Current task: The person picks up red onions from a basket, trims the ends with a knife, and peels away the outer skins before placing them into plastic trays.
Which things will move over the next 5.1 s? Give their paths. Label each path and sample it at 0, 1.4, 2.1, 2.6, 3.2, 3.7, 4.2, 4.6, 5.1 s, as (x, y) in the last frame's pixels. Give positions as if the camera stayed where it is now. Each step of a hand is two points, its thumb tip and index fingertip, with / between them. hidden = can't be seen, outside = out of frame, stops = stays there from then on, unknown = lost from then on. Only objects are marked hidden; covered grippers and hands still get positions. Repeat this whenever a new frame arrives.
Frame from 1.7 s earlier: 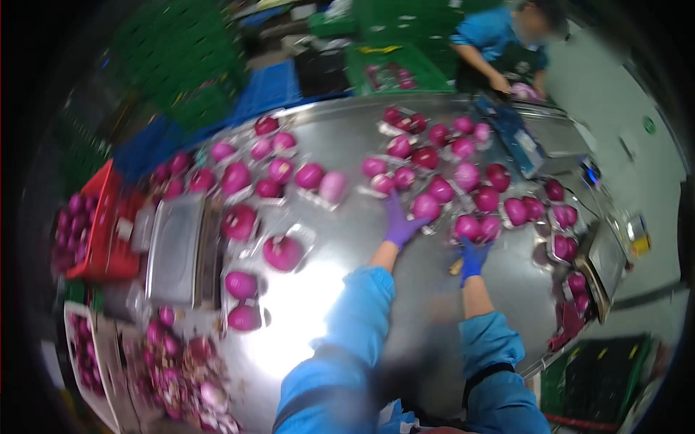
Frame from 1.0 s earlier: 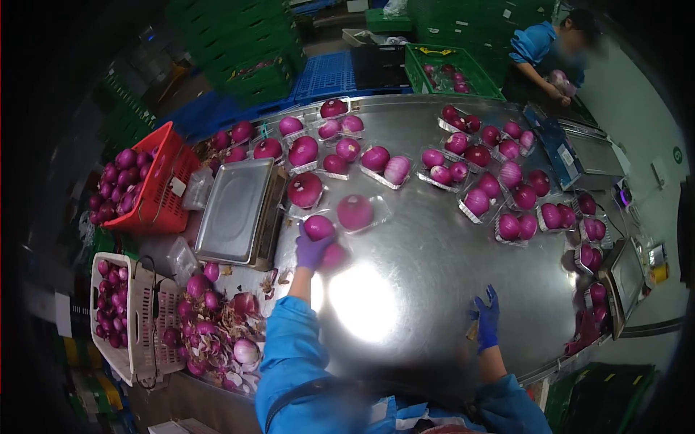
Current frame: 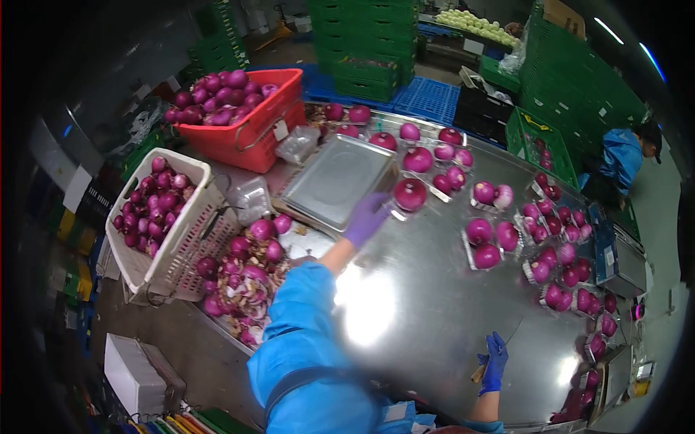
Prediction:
knife with wooden handle: (492, 356) (393, 336) (335, 314) (377, 353) (445, 362) (436, 348) (477, 363) (430, 367) (420, 345)
stack of clear plastic trays: hidden (377, 287) (320, 272) (320, 274) (320, 274) (318, 267) (317, 284) (320, 280) (308, 282)
clear plastic tray: hidden hidden hidden (394, 300) (410, 273) stops
clear plastic tray: hidden hidden hidden hidden (447, 343) (460, 334) (486, 350) stops
clear plastic tray: hidden hidden hidden hidden hidden hidden (395, 311) (426, 344) (438, 327)
left hand: (391, 208)/(388, 196) (357, 323)/(355, 313) (304, 297)/(299, 294) (354, 328)/(352, 320) (361, 350)/(380, 317) (301, 295)/(298, 288) (361, 345)/(361, 341) (320, 322)/(331, 297) (310, 320)/(305, 310)
right hand: (490, 342)/(494, 333) (390, 318)/(403, 309) (332, 295)/(345, 286) (374, 358)/(379, 348) (432, 370)/(442, 367) (432, 358)/(440, 354) (464, 363)/(470, 364) (421, 368)/(439, 352) (408, 350)/(428, 335)

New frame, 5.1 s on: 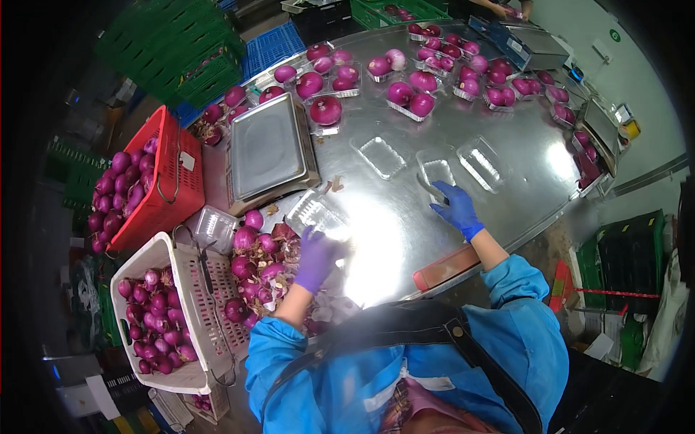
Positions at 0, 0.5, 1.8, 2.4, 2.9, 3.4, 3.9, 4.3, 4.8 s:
knife with wooden handle: (438, 195) (411, 237) (487, 225) (456, 212) (440, 213) (442, 213) (442, 216) (333, 250) (256, 310)
stack of clear plastic trays: (318, 219) (316, 220) (325, 226) (315, 221) (309, 224) (303, 214) (310, 222) stops
clear plastic tray: hidden (411, 216) (415, 193) stops
left hand: (345, 253)/(335, 250) (337, 256)/(331, 253) (414, 255)/(421, 255) (333, 253)/(325, 257) (369, 218)/(358, 202) (327, 244)/(320, 242) (395, 269)/(395, 254) (279, 343)/(270, 315) (160, 319)/(153, 313)
right hand: (433, 207)/(436, 183) (415, 242)/(401, 224) (489, 232)/(491, 219) (452, 218)/(452, 203) (437, 217)/(435, 203) (437, 221)/(438, 207) (439, 221)/(436, 212) (338, 261)/(330, 252) (251, 320)/(250, 321)

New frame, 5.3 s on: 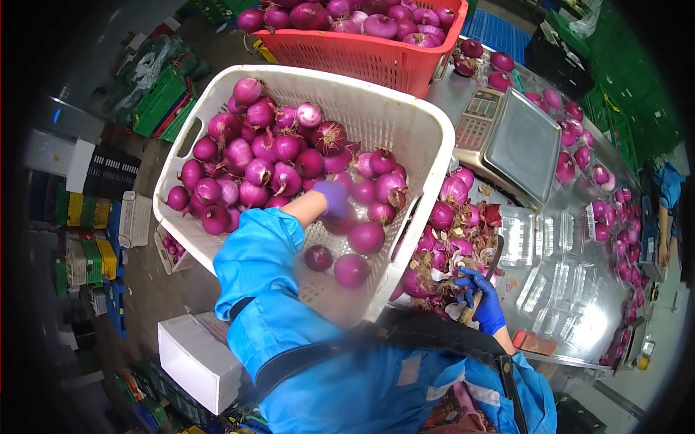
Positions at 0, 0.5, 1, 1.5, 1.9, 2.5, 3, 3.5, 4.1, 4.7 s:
knife with wooden handle: (483, 284) (481, 287) (485, 302) (477, 305) (461, 317) (464, 277) (473, 307) (446, 312) (447, 285) (535, 257)
dark red onion: hidden hidden (342, 211) (384, 296) (433, 310) (429, 330) (442, 310) (427, 314) (424, 317) (519, 237)
left hand: (345, 214)/(341, 198) (339, 230)/(347, 194) (342, 231)/(356, 199) (369, 361)/(369, 265) (455, 332)/(427, 290) (441, 354)/(420, 310) (456, 343)/(442, 294) (437, 329)/(416, 296) (414, 327)/(419, 301) (488, 335)/(490, 297)
right hand: (478, 277)/(463, 270) (473, 284)/(458, 277) (476, 302)/(462, 294) (477, 307)/(468, 294) (470, 317)/(464, 296) (470, 292)/(466, 273) (463, 318)/(455, 287) (459, 316)/(444, 292) (459, 298)/(455, 284) (536, 245)/(526, 230)

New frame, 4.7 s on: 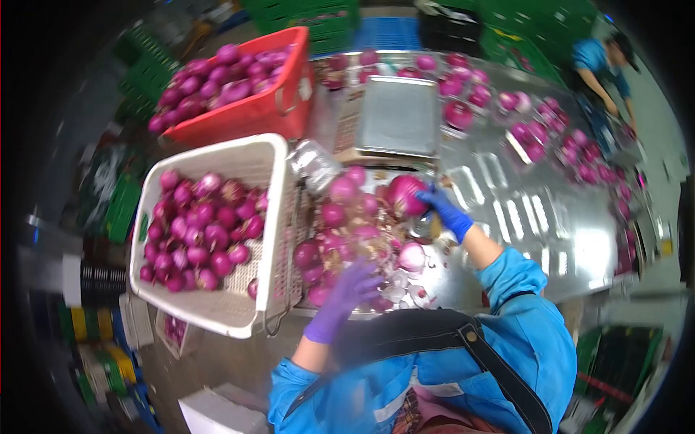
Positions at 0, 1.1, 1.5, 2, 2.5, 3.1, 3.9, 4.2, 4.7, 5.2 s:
knife with wooden handle: (431, 206) (407, 176) (378, 211) (345, 286) (352, 276) (345, 294) (339, 296) (424, 227) (479, 166) (433, 192)
dark red onion: (407, 196) (417, 135) stops
pinkish red onion: hidden (287, 205) (216, 208) (328, 289) (333, 292) (333, 295) (343, 293) (418, 208) (467, 179) (462, 168)
large red onion: hidden hidden hidden hidden hidden hidden hidden hidden (265, 255) (280, 256)
left hand: (356, 291)/(367, 259) (293, 205)/(273, 206) (202, 224)/(210, 189) (347, 300)/(319, 273) (355, 308)/(315, 276) (344, 307)/(328, 282) (349, 289)/(346, 273) (356, 284)/(358, 271) (232, 262)/(227, 248) (278, 255)/(279, 240)
right hand: (416, 193)/(413, 187) (401, 185)/(401, 162) (380, 220)/(367, 202) (364, 280)/(336, 263) (344, 299)/(332, 278) (365, 287)/(329, 265) (356, 313)/(330, 267) (413, 223)/(415, 192) (465, 171)/(481, 151) (424, 197)/(423, 180)

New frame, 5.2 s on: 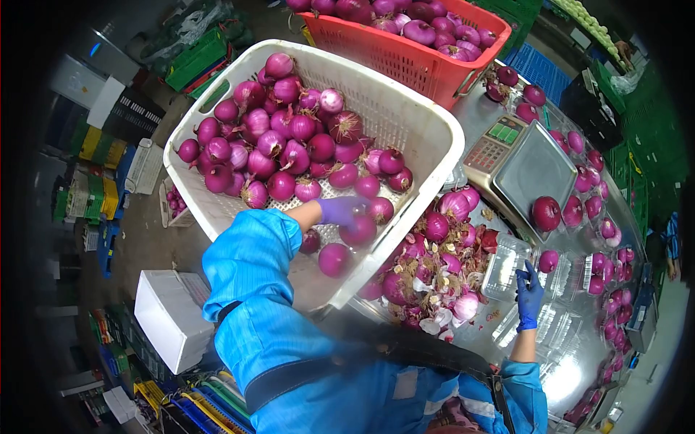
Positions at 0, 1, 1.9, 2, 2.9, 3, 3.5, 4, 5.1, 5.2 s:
knife with wooden handle: (529, 277) (438, 339) (453, 297) (455, 299) (426, 315) (456, 296) (476, 296) (522, 194) (548, 339) (547, 345)
dark red onion: (545, 214) (545, 214) (545, 214) (545, 214) (545, 214) (545, 214) (545, 214) (545, 214) (537, 326) (538, 331)
large red onion: (357, 228) (410, 346) (409, 348) (409, 341) (416, 326) (408, 326) (470, 282) (527, 192) stops
left hand: (362, 231)/(368, 212) (400, 364)/(415, 312) (406, 366)/(407, 314) (411, 368)/(407, 309) (417, 351)/(412, 298) (412, 350)/(403, 300) (445, 289)/(450, 274) (465, 272)/(469, 267) (519, 238)/(511, 220) (526, 220)/(517, 187)
right hand: (519, 275)/(528, 260) (449, 335)/(444, 311) (453, 304)/(457, 280) (447, 312)/(448, 292) (446, 311)/(438, 286) (461, 299)/(460, 273) (462, 311)/(483, 265) (515, 200)/(540, 184) (540, 337)/(537, 332) (539, 344)/(537, 337)

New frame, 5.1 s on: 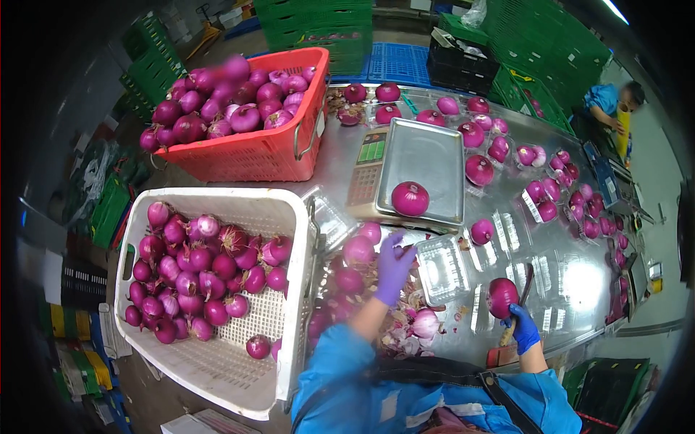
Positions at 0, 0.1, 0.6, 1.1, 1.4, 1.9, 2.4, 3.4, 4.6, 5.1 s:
knife with wooden handle: (521, 301) (525, 305) (573, 331) (584, 287) (583, 282) (540, 276) (439, 314) (401, 337) (394, 356) (381, 370)
dark red onion: (503, 297) (508, 300) (566, 319) (577, 289) (575, 286) (577, 262) stops
large red onion: (409, 199) (409, 199) (518, 229) (576, 270) (571, 248) stops
dark red onion with roots: (231, 239) (231, 239) (231, 239) (231, 239) (231, 239) (231, 239) (231, 239) (232, 245) (344, 392) (351, 373)
left hand: (418, 247)/(405, 234) (421, 224)/(393, 201) (517, 247)/(516, 209) (572, 277)/(585, 261) (561, 269)/(567, 257) (494, 342)/(490, 301) (373, 378)/(367, 356) (243, 260)/(237, 235) (367, 407)/(322, 382) (354, 392)/(344, 360)
right hand: (511, 305)/(507, 302) (516, 310)/(511, 305) (567, 322)/(571, 319) (573, 295)/(586, 284) (572, 290)/(583, 281) (535, 273)/(535, 261) (426, 326)/(414, 318) (389, 347)/(375, 338) (397, 359)/(382, 338) (374, 388)/(362, 356)

